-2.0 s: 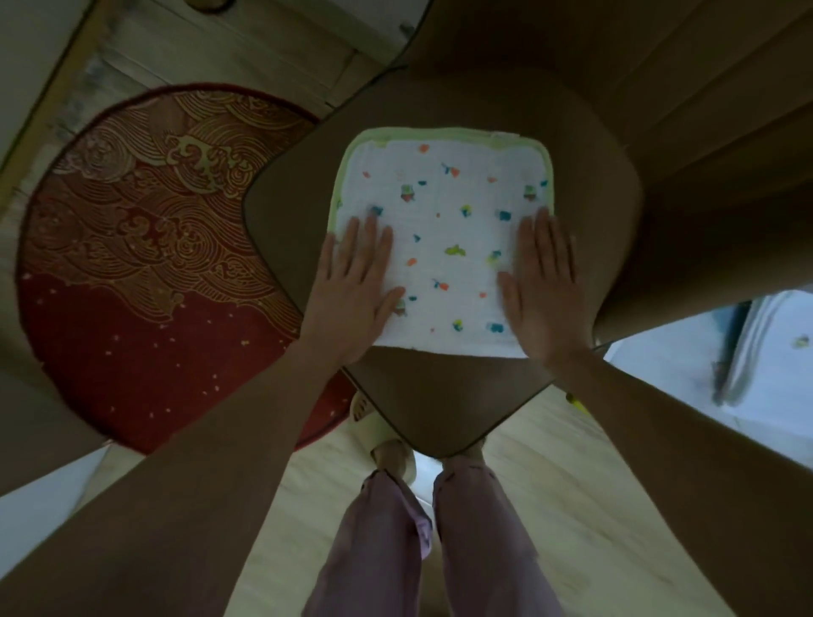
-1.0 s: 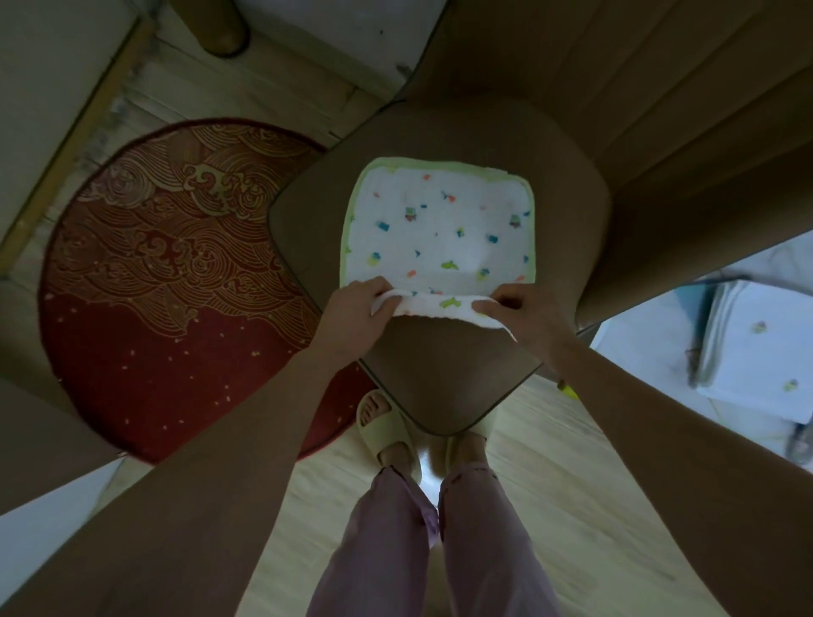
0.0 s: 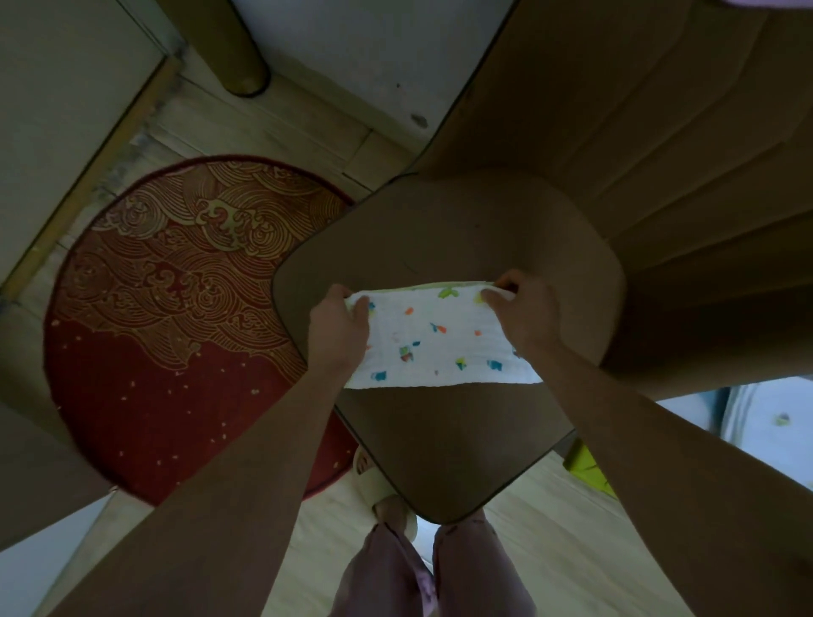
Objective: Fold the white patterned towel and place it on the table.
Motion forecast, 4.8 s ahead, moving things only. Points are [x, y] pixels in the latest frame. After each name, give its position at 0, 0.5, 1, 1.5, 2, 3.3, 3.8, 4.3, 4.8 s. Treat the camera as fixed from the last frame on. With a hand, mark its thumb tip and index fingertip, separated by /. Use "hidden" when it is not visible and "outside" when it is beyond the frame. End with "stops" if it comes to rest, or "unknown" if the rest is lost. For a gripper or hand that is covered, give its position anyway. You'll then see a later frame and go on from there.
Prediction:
white patterned towel with green trim: [434, 336] [436, 319] [436, 310] [437, 310] [422, 314] [409, 309] stops
left hand: [358, 292]/[349, 296] [389, 285]/[383, 260] [453, 321]/[444, 275] [450, 315]/[446, 268] [344, 301]/[333, 307] [346, 273]/[340, 271] [348, 283]/[347, 271] [346, 281]/[333, 277] [342, 264]/[325, 281]
right hand: [483, 289]/[490, 294] [484, 271]/[493, 277] [522, 278]/[527, 276] [500, 266]/[526, 240] [398, 311]/[406, 266] [414, 293]/[426, 249] [404, 308]/[409, 266] stops

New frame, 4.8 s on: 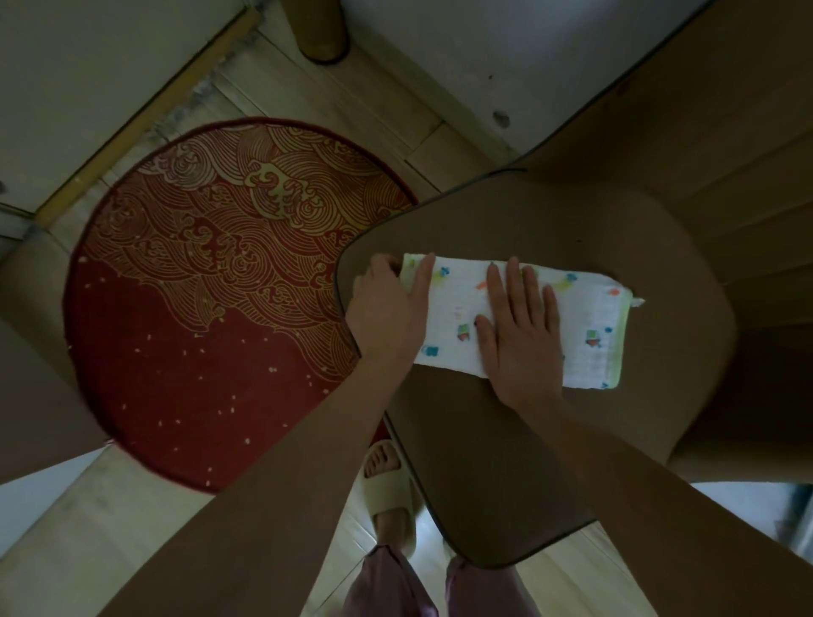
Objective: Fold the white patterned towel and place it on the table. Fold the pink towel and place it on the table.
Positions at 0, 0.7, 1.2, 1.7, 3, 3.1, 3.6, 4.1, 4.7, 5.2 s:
white patterned towel with green trim: [506, 321] [480, 316] [477, 324] [626, 471] outside outside outside stops
left hand: [427, 254]/[399, 270] [393, 257]/[389, 287] [430, 271]/[418, 296] [673, 414]/[629, 390] outside outside unknown
right hand: [480, 316]/[497, 268] [483, 309]/[491, 264] [557, 318]/[570, 300] [786, 564]/[768, 552] outside outside unknown

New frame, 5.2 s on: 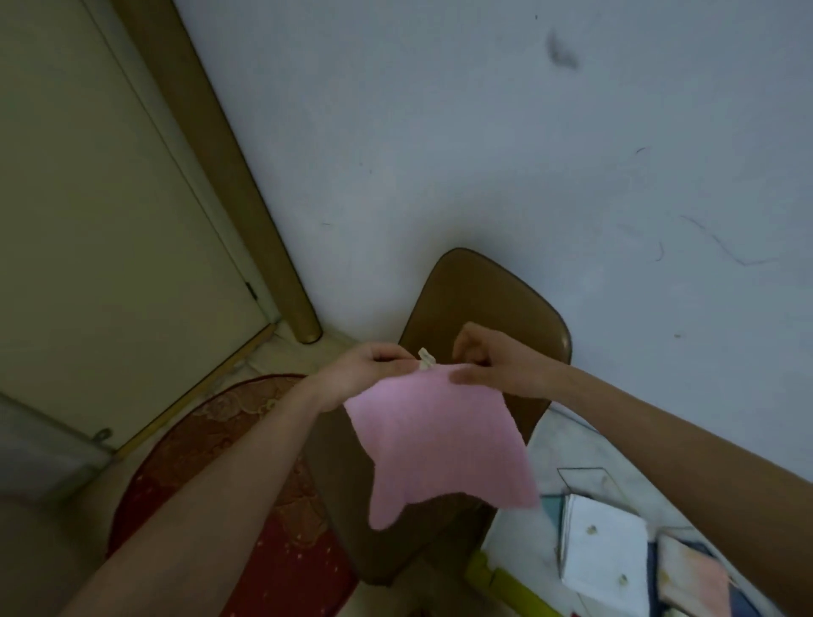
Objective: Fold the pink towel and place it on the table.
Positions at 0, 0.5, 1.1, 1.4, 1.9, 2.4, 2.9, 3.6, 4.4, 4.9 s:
pink towel: [438, 435] [390, 459] [372, 378] [393, 435] [378, 451] [375, 454] [386, 441] [413, 461] [424, 479] [434, 472]
left hand: [420, 363]/[426, 367] [315, 449]/[307, 459] [317, 369]/[323, 367] [334, 471]/[339, 471] [431, 459]/[433, 459] [430, 483]/[427, 479] [433, 412]/[420, 432] [381, 469]/[385, 472] [361, 464]/[361, 470] [375, 475]/[378, 469]
right hand: [448, 372]/[457, 366] [425, 444]/[427, 437] [417, 373]/[421, 373] [420, 482]/[424, 484] [445, 420]/[445, 421] [441, 420]/[448, 417] [467, 413]/[466, 406] [424, 407]/[424, 413] [400, 418]/[392, 413] [413, 408]/[412, 409]

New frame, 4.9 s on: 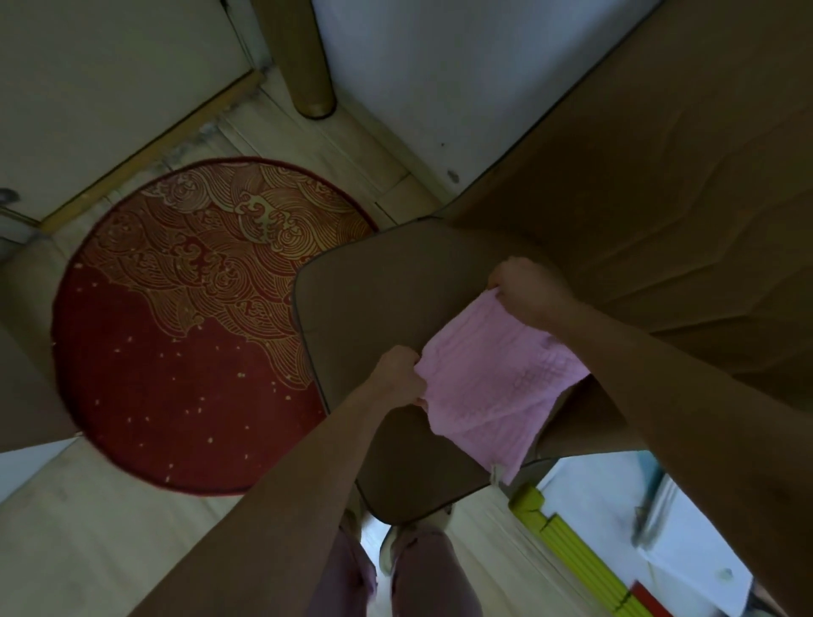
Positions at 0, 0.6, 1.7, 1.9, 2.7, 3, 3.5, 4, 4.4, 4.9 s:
pink towel: [495, 379] [546, 190] [617, 309] [589, 278] [476, 464] [441, 420] [437, 352] [437, 343] stops
left hand: [418, 389]/[421, 377] [416, 249]/[423, 234] [455, 257]/[453, 260] [419, 102]/[396, 113] [340, 381]/[368, 343] [387, 347]/[384, 353] [396, 272]/[398, 255] [414, 298]/[403, 259] [397, 381]/[399, 342] [385, 429]/[401, 409]
right hand: [502, 290]/[496, 289] [687, 138]/[640, 130] outside/[809, 193] outside [630, 408]/[649, 419] [526, 370]/[514, 374] [498, 289]/[510, 273] [493, 312]/[515, 287] [429, 386]/[440, 353] [445, 446]/[439, 414]

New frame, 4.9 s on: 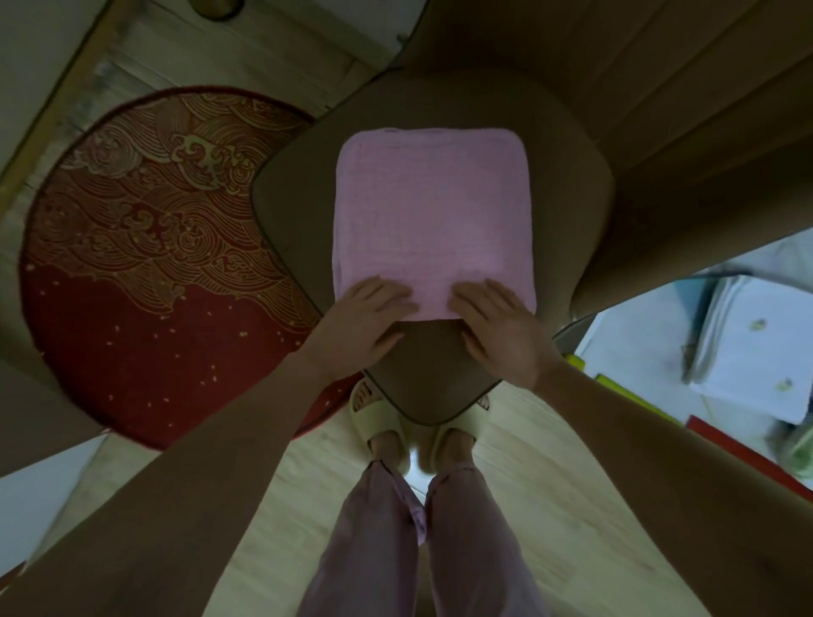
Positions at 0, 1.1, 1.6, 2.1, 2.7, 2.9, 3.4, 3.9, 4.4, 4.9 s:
pink towel: [433, 223] [431, 261] [438, 250] [432, 244] [433, 241] [431, 235] [434, 238] [433, 235] [435, 236] [501, 320]
left hand: [401, 332]/[413, 308] [374, 233]/[375, 238] [380, 185]/[373, 189] [461, 242]/[465, 210] [454, 249]/[461, 205] [396, 220]/[380, 183] [359, 213]/[355, 218] [396, 204]/[396, 174] [361, 201]/[323, 205] [465, 236]/[436, 255]
right hand: [470, 335]/[456, 302] [493, 247]/[490, 239] [495, 209]/[500, 214] [548, 238]/[545, 239] [528, 246]/[534, 240] [482, 222]/[498, 190] [429, 229]/[447, 188] [424, 229]/[434, 184] [497, 214]/[541, 221] [570, 302]/[581, 304]

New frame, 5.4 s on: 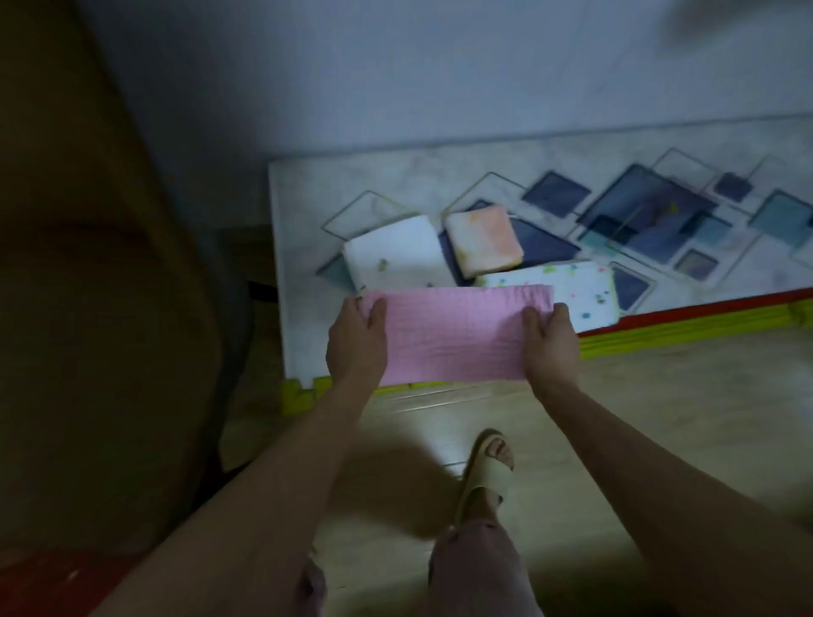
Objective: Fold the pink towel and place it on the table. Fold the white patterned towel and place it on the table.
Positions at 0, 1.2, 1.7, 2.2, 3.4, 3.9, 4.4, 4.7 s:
pink towel: [455, 335] [568, 292] [571, 284] [571, 284] hidden hidden hidden hidden
left hand: [381, 298]/[371, 315] [532, 279]/[517, 256] [531, 304]/[510, 273] outside outside outside outside outside
right hand: [532, 308]/[538, 322] [585, 280]/[594, 254] [556, 286]/[554, 259] outside outside outside outside outside

